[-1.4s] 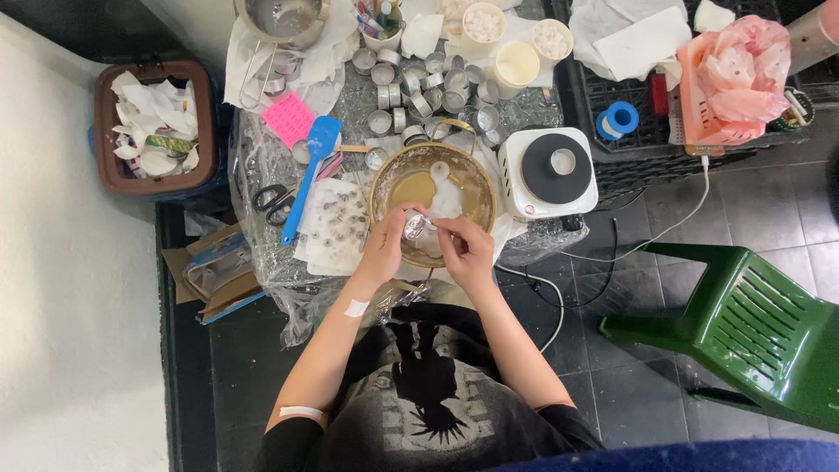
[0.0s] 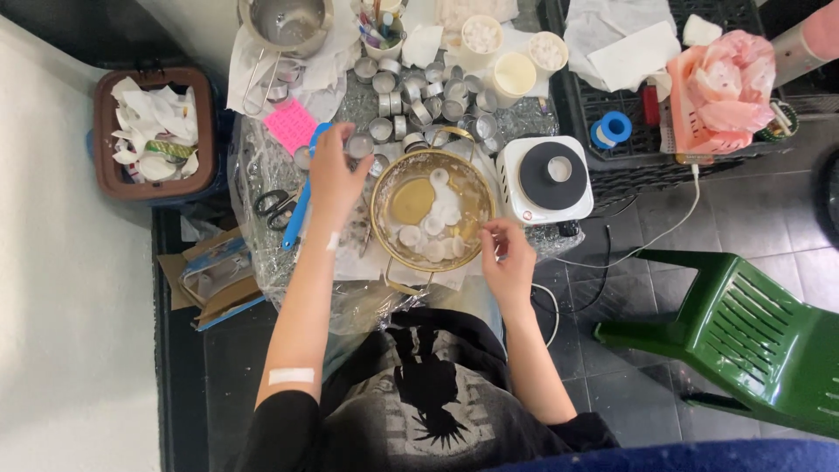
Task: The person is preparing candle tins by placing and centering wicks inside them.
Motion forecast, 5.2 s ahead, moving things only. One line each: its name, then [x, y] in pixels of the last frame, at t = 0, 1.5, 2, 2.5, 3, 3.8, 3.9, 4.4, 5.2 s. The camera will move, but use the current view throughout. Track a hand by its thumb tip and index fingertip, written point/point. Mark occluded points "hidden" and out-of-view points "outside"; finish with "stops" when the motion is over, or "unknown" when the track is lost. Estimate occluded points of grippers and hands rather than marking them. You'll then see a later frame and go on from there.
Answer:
small aluminium candle tin: [358, 146] [547, 190] [538, 191] stops
left hand: [372, 158]/[350, 126] [546, 205]/[551, 165] [506, 204]/[504, 164] [395, 237]/[380, 198] [381, 231]/[370, 186] stops
right hand: [483, 233]/[489, 226] [496, 251]/[498, 245] [496, 249]/[497, 243] [502, 247]/[495, 237] [506, 249]/[495, 238] [512, 252]/[502, 241] [512, 249]/[505, 238] [511, 246]/[498, 234] [515, 251]/[505, 239]

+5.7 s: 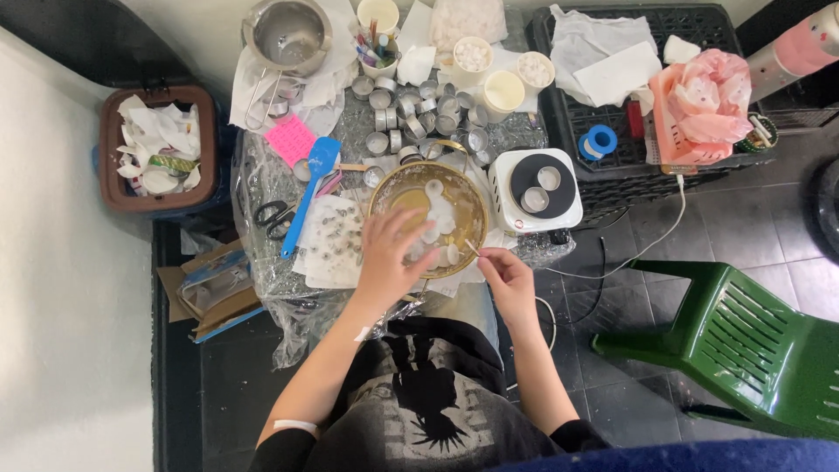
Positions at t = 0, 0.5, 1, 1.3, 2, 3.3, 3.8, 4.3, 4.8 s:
thin metal pick tool: [475, 249] [457, 258] [451, 253] [450, 252] [505, 233] [504, 247] [498, 234] [491, 233] [494, 229]
left hand: [434, 250]/[429, 220] [449, 258]/[452, 248] [443, 251]/[445, 242] [439, 244]/[440, 236] [419, 242]/[413, 233] [410, 236]/[408, 227] [387, 240]/[400, 225] [376, 206]/[387, 198] [391, 255]/[346, 217]
right hand: [480, 262]/[479, 254] [464, 265]/[457, 262] [456, 266]/[456, 264] [458, 264]/[460, 264] [505, 252]/[502, 248] [482, 253]/[496, 266] [495, 239]/[489, 242] [500, 240]/[502, 237] [503, 232]/[503, 228]

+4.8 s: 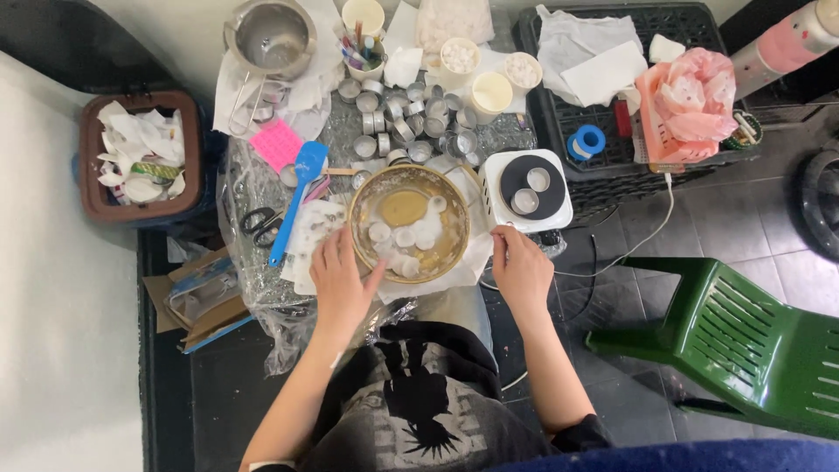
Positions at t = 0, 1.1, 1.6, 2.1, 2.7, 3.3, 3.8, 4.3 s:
thin metal pick tool: [486, 233] [476, 239] [467, 260] [462, 269] [458, 255] [463, 257] stops
left hand: [384, 261]/[338, 224] [372, 237]/[349, 206] stops
right hand: [495, 236]/[496, 232] [485, 243]/[481, 240] [474, 262]/[468, 258] [467, 269]/[463, 264] [464, 259]/[463, 256] [475, 264]/[470, 258] [481, 265]/[476, 259] [472, 262]/[473, 256]

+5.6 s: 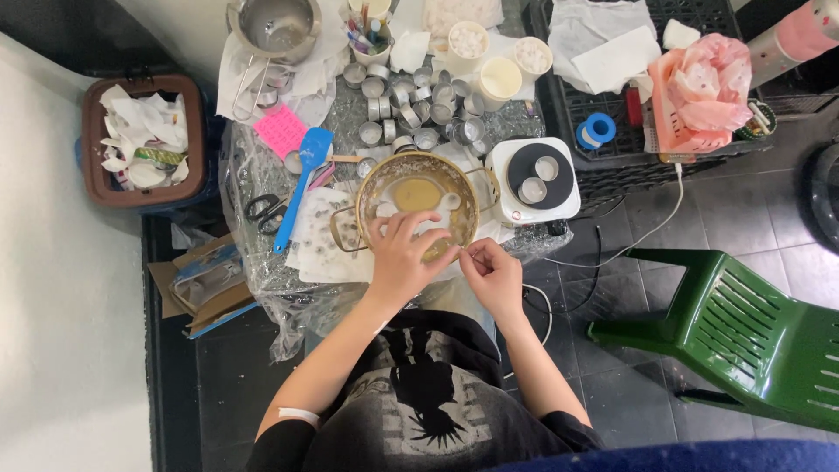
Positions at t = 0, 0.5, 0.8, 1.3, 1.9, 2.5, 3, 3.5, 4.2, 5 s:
thin metal pick tool: [458, 250] [459, 247] [467, 240] [473, 249] [468, 241] [479, 227] [435, 250] [370, 252] [381, 256] [563, 172]
left hand: [455, 252]/[445, 235] [430, 240]/[428, 240] [417, 238]/[418, 230] [384, 226]/[362, 196] [358, 224]/[352, 196] [360, 241]/[355, 217] [328, 242]/[331, 234] [365, 257]/[368, 248] [353, 223]/[349, 220] [423, 248]/[418, 232]
right hand: [462, 253]/[470, 258] [466, 252]/[478, 261] [476, 249]/[484, 252] [475, 254]/[480, 251] [479, 254]/[480, 247] [484, 244]/[484, 240] [437, 256]/[436, 247] [369, 274]/[370, 255] [385, 276]/[386, 254] [586, 163]/[584, 166]

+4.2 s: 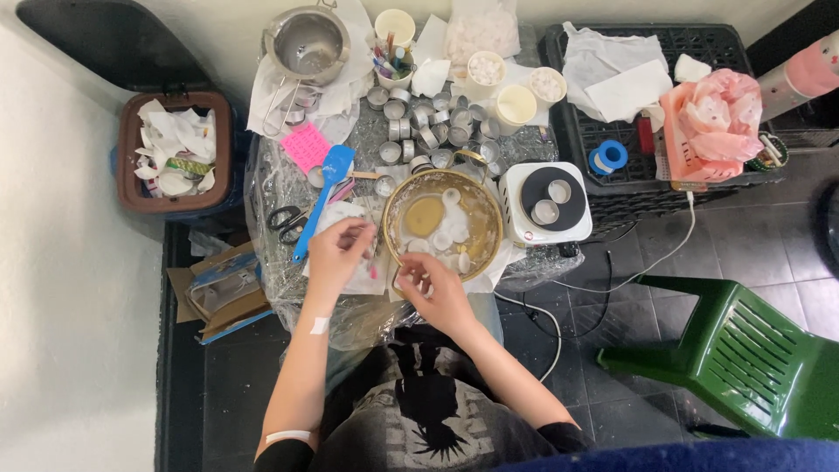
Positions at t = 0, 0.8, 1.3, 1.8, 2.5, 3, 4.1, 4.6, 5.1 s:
thin metal pick tool: [397, 262] [577, 188] [575, 196] [578, 190] [578, 187] [577, 196] stops
left hand: [371, 230]/[367, 226] [438, 257]/[433, 241] [438, 261]/[433, 243] stops
right hand: [400, 281]/[402, 261] [601, 180]/[598, 183] [595, 189]/[591, 192] [605, 182]/[603, 185] [608, 180]/[604, 183] [602, 189]/[599, 191] [612, 186]/[607, 188] [600, 189]/[596, 194] [608, 185]/[604, 189]

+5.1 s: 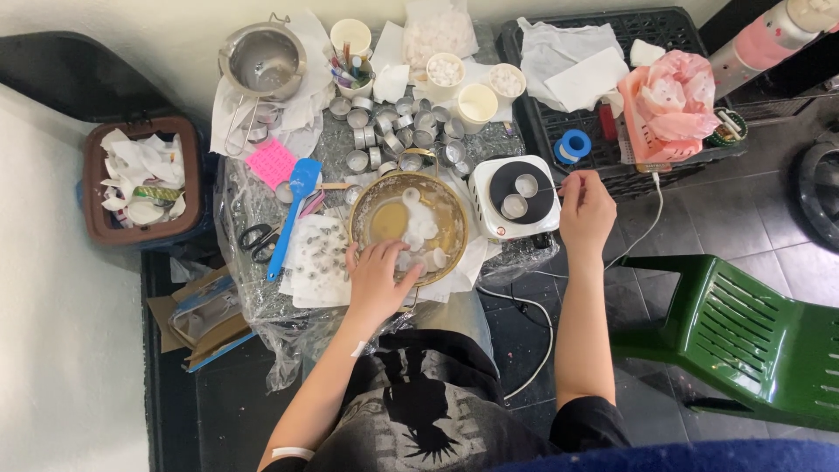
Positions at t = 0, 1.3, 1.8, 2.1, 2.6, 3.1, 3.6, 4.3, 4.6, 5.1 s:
thin metal pick tool: [547, 187] [530, 207] [532, 193] [531, 186] [535, 193] stops
right hand: [572, 175]/[569, 179] [555, 192]/[551, 196] [547, 182]/[547, 182] [549, 176]/[549, 178] [555, 183]/[557, 184] [556, 187]/[557, 189] [549, 187]/[548, 187] [559, 185]/[557, 187] stops

